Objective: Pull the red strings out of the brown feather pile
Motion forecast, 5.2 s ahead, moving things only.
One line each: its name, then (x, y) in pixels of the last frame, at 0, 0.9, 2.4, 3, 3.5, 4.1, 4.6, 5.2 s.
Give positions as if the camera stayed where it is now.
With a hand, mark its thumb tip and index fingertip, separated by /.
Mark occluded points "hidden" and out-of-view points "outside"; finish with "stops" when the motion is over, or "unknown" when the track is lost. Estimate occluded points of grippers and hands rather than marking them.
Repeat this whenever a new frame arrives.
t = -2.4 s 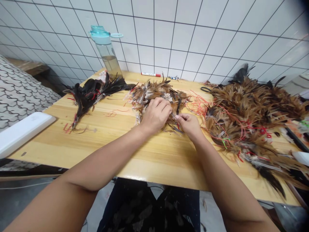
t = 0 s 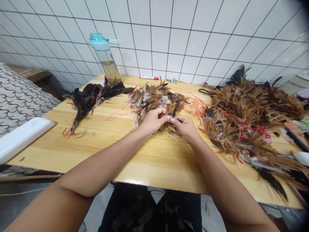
small bunch of dark brown feathers: (175, 111) (183, 107) (185, 107) (179, 110) (174, 113) (188, 106) (181, 108) (174, 112)
left hand: (171, 117)/(166, 117) (170, 123)/(171, 125) (177, 126)/(177, 124) (170, 119)/(170, 120) (169, 117)/(168, 119) (172, 126)/(174, 126) (173, 127)/(173, 129) (168, 119)/(167, 119)
right hand: (169, 119)/(170, 123) (179, 114)/(176, 118) (182, 112)/(181, 116) (178, 117)/(178, 121) (174, 120)/(175, 124) (182, 111)/(183, 116) (178, 116)/(179, 121) (173, 121)/(175, 124)

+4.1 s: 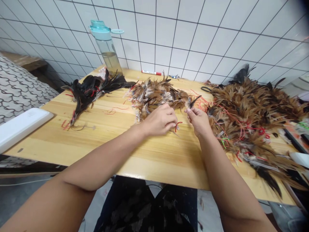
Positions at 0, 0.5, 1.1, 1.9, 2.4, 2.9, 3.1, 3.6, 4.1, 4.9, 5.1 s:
small bunch of dark brown feathers: (191, 104) (184, 105) (176, 109) (185, 107) (183, 107) (181, 107) (180, 107) (178, 107) stops
short red string: (177, 126) (177, 126) (177, 126) (182, 120) (248, 128) hidden hidden hidden hidden hidden hidden
left hand: (175, 122)/(176, 123) (175, 123)/(175, 125) (170, 115)/(169, 116) (175, 115)/(177, 116) (238, 121)/(233, 123) (202, 112)/(206, 112) (167, 111)/(170, 112) (163, 126)/(164, 127) (160, 109)/(160, 110) (160, 116)/(159, 118) (160, 126)/(156, 123)
right hand: (185, 108)/(186, 113) (181, 113)/(181, 118) (175, 117)/(177, 121) (184, 114)/(183, 118) unknown

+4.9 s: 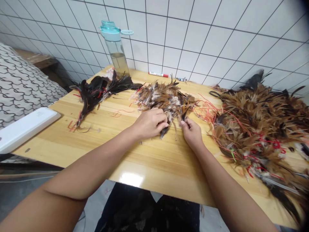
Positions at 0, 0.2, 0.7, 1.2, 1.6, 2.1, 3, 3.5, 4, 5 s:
small bunch of dark brown feathers: (184, 115) (184, 115) (183, 114) (182, 115) (174, 118) (173, 119) (179, 114) (176, 116) (172, 119) (187, 111)
left hand: (167, 123)/(165, 124) (166, 132)/(162, 129) (165, 121)/(163, 123) (170, 119)/(166, 116) (172, 121)/(169, 116) (170, 122)/(170, 119) (163, 118)/(165, 120) (168, 113)/(164, 114) (168, 115)/(166, 114) (168, 133)/(170, 134)
right hand: (181, 122)/(181, 127) (182, 122)/(182, 127) (181, 122)/(181, 127) (179, 122)/(178, 127) (173, 125)/(173, 129) (172, 126)/(175, 130) (178, 122)/(176, 126) (176, 123)/(175, 128) (173, 125)/(176, 131) (180, 119)/(180, 124)

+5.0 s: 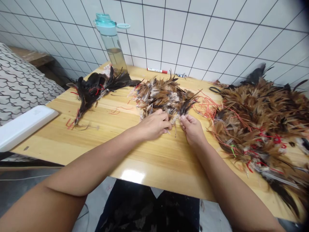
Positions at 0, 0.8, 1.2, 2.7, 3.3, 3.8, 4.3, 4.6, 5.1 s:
small bunch of dark brown feathers: (186, 107) (174, 114) (174, 115) (179, 111) (175, 113) (176, 114) (175, 113) (176, 112) (174, 114)
left hand: (168, 129)/(170, 130) (169, 122)/(167, 122) (171, 122)/(168, 122) (168, 117)/(169, 118) (167, 117)/(169, 120) (169, 121)/(172, 122) (167, 122)/(170, 123) (166, 118)/(168, 121) (169, 120)/(170, 121)
right hand: (180, 115)/(180, 120) (172, 123)/(174, 127) (168, 124)/(173, 128) (173, 119)/(177, 126) (171, 121)/(175, 127) (171, 122)/(175, 127) (171, 121)/(174, 126) (173, 119)/(174, 125) (170, 123)/(173, 128)

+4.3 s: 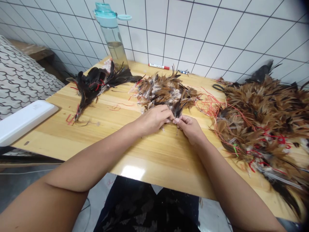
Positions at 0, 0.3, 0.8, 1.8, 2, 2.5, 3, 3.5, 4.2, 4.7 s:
small bunch of dark brown feathers: (178, 111) (179, 110) (176, 112) (182, 108) (177, 111) (171, 115) (167, 113) (168, 109) (170, 114) (172, 116)
left hand: (169, 119)/(171, 121) (168, 115)/(170, 119) (171, 117)/(172, 118) (167, 110)/(168, 108) (174, 118)/(171, 120) (176, 120)/(175, 117) (175, 117)/(169, 117) (176, 114)/(170, 118) (176, 121)/(172, 120) (179, 125)/(175, 121)
right hand: (173, 118)/(176, 124) (175, 117)/(176, 122) (172, 121)/(175, 125) (176, 117)/(179, 123) (175, 120)/(178, 125) (172, 122)/(172, 127) (170, 121)/(169, 122) (169, 121)/(170, 124) (171, 122)/(173, 127) (171, 125)/(172, 129)

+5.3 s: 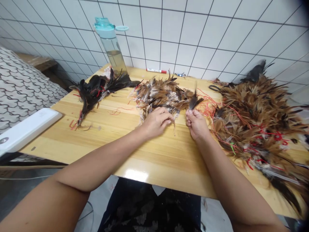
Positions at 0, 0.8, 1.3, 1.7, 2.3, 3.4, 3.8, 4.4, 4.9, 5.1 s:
small bunch of dark brown feathers: (193, 103) (182, 108) (176, 110) (174, 110) (188, 103) (185, 105) (181, 108) (177, 110) (177, 110) (180, 107)
left hand: (170, 120)/(174, 121) (173, 113)/(171, 113) (175, 116)/(173, 116) (173, 116)/(173, 117) (169, 116)/(175, 115) (169, 110)/(168, 111) (171, 111)/(168, 112) (174, 113)/(170, 114) (172, 112)/(172, 112) (169, 112)/(174, 110)

